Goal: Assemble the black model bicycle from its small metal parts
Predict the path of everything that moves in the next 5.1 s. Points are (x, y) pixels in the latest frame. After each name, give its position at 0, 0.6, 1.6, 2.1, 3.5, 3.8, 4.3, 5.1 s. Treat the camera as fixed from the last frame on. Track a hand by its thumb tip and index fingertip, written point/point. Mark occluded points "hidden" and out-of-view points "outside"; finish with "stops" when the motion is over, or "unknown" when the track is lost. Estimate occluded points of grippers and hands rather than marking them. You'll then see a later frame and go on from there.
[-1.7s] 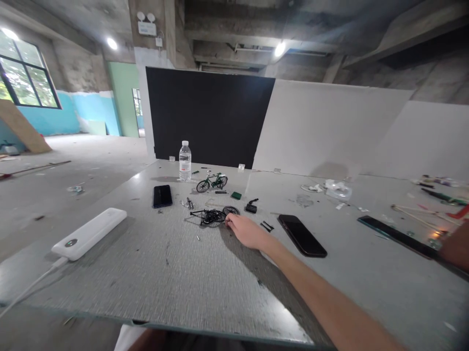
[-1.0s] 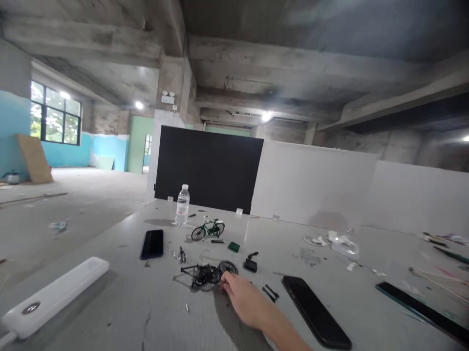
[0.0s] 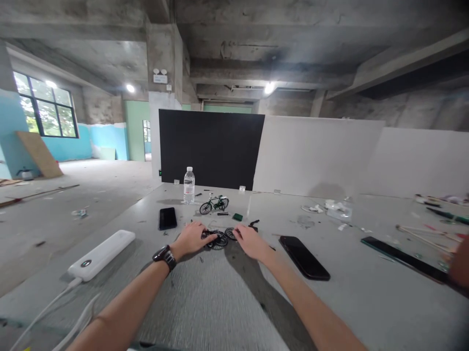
left hand: (217, 235)/(207, 238) (217, 245)/(206, 237) (214, 237)/(205, 232) stops
right hand: (235, 230)/(234, 236) (228, 241)/(230, 241) (248, 238)/(248, 237) (250, 243)/(248, 243) (225, 226)/(222, 227) (215, 224)/(208, 219) (217, 227)/(210, 222) (218, 229)/(209, 221)

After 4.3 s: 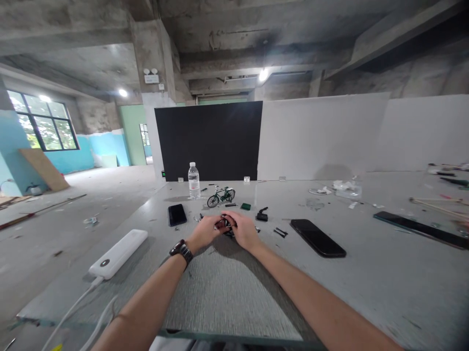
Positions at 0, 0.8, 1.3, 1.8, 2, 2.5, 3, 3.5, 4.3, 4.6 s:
black model bicycle: (226, 226) (226, 225) (226, 225) (225, 225) (225, 224) (226, 222) (227, 223) (227, 222) (222, 214) (224, 216)
left hand: (228, 228)/(225, 229) (226, 226)/(223, 228) (222, 227)/(222, 230) (221, 230)/(223, 228) (223, 227)/(221, 228) (223, 222)/(217, 226) (224, 221)/(219, 226) (224, 221)/(218, 227) (219, 212)/(216, 218) (221, 216)/(217, 221)
right hand: (228, 217)/(219, 213) (229, 219)/(219, 212) (225, 223)/(219, 214) (224, 224)/(219, 217) (228, 220)/(219, 212) (234, 217)/(229, 214) (234, 216)/(230, 216) (234, 216)/(230, 216) (226, 220)/(226, 215) (224, 226)/(227, 216)

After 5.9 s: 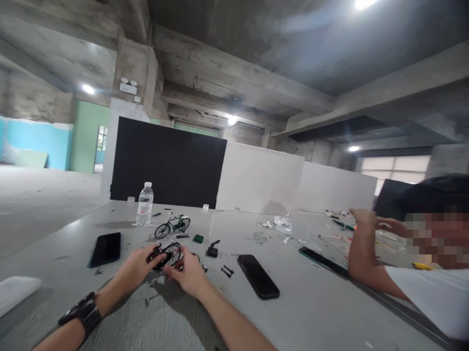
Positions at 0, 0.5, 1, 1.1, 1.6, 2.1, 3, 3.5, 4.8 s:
black model bicycle: (168, 256) (161, 258) (166, 257) (164, 255) (173, 259) (174, 258) (178, 261) stops
small black rod part: (229, 270) (229, 270) (229, 270) (229, 270) (229, 270) (215, 268) (196, 256) (195, 255) hidden
left hand: (166, 252)/(164, 256) (156, 256)/(159, 258) unknown
right hand: (164, 270)/(171, 255) (155, 276)/(167, 259) (157, 272)/(169, 256) (162, 265)/(171, 253) (216, 262)/(221, 258) (213, 271)/(216, 269) (191, 253)/(188, 253) (194, 247)/(197, 251) (187, 253)/(188, 256)

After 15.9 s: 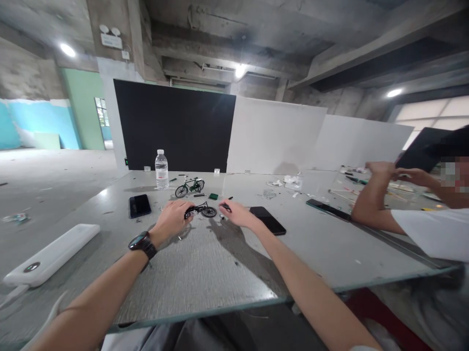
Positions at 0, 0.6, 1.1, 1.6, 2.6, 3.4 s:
black model bicycle: (200, 211) (199, 211) (199, 212) (199, 212) (202, 218) (204, 221)
left hand: (191, 214)/(195, 207) (193, 214)/(195, 209) (194, 214)/(196, 210) (195, 215)/(196, 210) (190, 218)/(201, 215) (194, 217)/(202, 218)
right hand: (218, 208)/(219, 209) (222, 224)/(220, 224) (223, 226)/(219, 228) (225, 225)/(220, 228) (218, 209)/(212, 212) (211, 215)/(206, 220)

